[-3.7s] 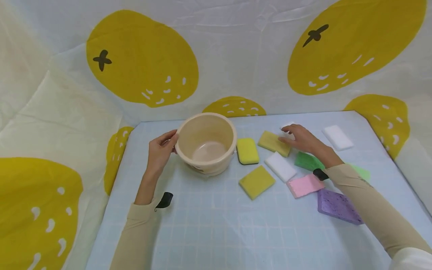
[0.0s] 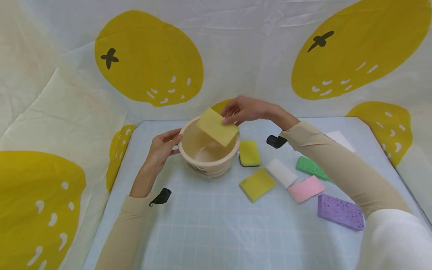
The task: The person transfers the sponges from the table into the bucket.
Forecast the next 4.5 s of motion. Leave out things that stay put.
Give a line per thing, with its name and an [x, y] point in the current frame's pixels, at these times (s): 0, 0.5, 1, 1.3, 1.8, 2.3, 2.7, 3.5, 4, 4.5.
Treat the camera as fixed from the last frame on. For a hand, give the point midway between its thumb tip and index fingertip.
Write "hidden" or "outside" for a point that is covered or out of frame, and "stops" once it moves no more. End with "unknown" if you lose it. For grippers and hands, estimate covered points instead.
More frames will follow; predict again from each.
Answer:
dull yellow sponge: [217, 127] [210, 142] [208, 149] [209, 153] [210, 155] stops
right hand: [223, 121] [214, 135] [210, 144] [209, 149] [210, 154] [213, 153] [208, 149] [211, 136] [220, 125] [237, 121]

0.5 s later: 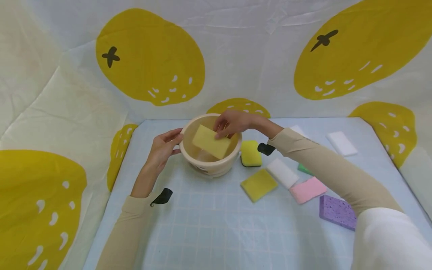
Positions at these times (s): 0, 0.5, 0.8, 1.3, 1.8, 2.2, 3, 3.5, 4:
dull yellow sponge: [211, 142] [209, 149] [210, 153] [211, 155] stops
right hand: [215, 135] [211, 144] [211, 149] [211, 154] [214, 153] [210, 149] [212, 135] [221, 125] [239, 120]

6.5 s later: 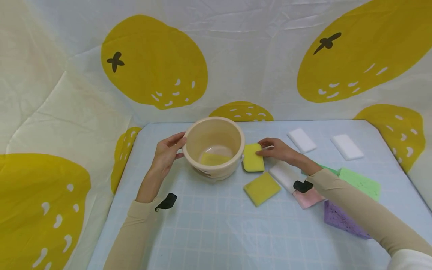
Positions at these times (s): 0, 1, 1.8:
bright yellow sponge with dark scouring pad: [253, 157] [264, 149] [265, 129]
right hand: [257, 149] [270, 140] [273, 120]

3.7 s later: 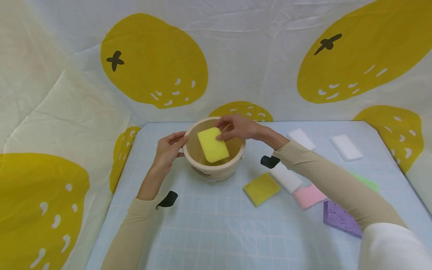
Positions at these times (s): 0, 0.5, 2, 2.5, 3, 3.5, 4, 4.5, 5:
bright yellow sponge with dark scouring pad: [213, 145] [209, 154] [212, 158] stops
right hand: [215, 133] [208, 144] [209, 145] [212, 139] [219, 132] [234, 129] [249, 134] [254, 149] [254, 165]

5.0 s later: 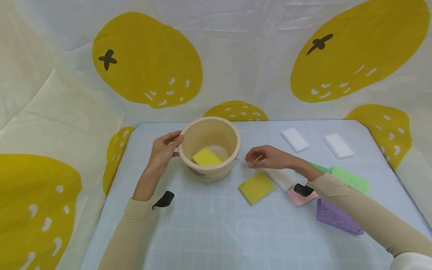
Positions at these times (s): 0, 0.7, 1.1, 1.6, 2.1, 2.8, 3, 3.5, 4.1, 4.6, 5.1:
mustard yellow sponge: [257, 187] [257, 187] [257, 188] [259, 191] [263, 192] [263, 185] [264, 180] [263, 169] [251, 149] [236, 136] [225, 129]
right hand: [248, 164] [249, 181] [251, 185] [253, 187] [257, 188] [263, 178] [264, 174] [265, 160] [256, 140] [241, 126] [228, 121]

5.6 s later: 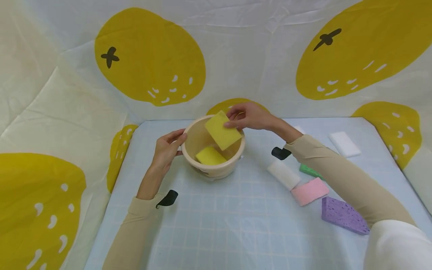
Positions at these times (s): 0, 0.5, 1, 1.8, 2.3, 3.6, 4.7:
mustard yellow sponge: [223, 130] [218, 135] [219, 139] [221, 145] stops
right hand: [226, 123] [219, 128] [217, 135] [218, 139] [218, 139] [233, 123] [264, 132]

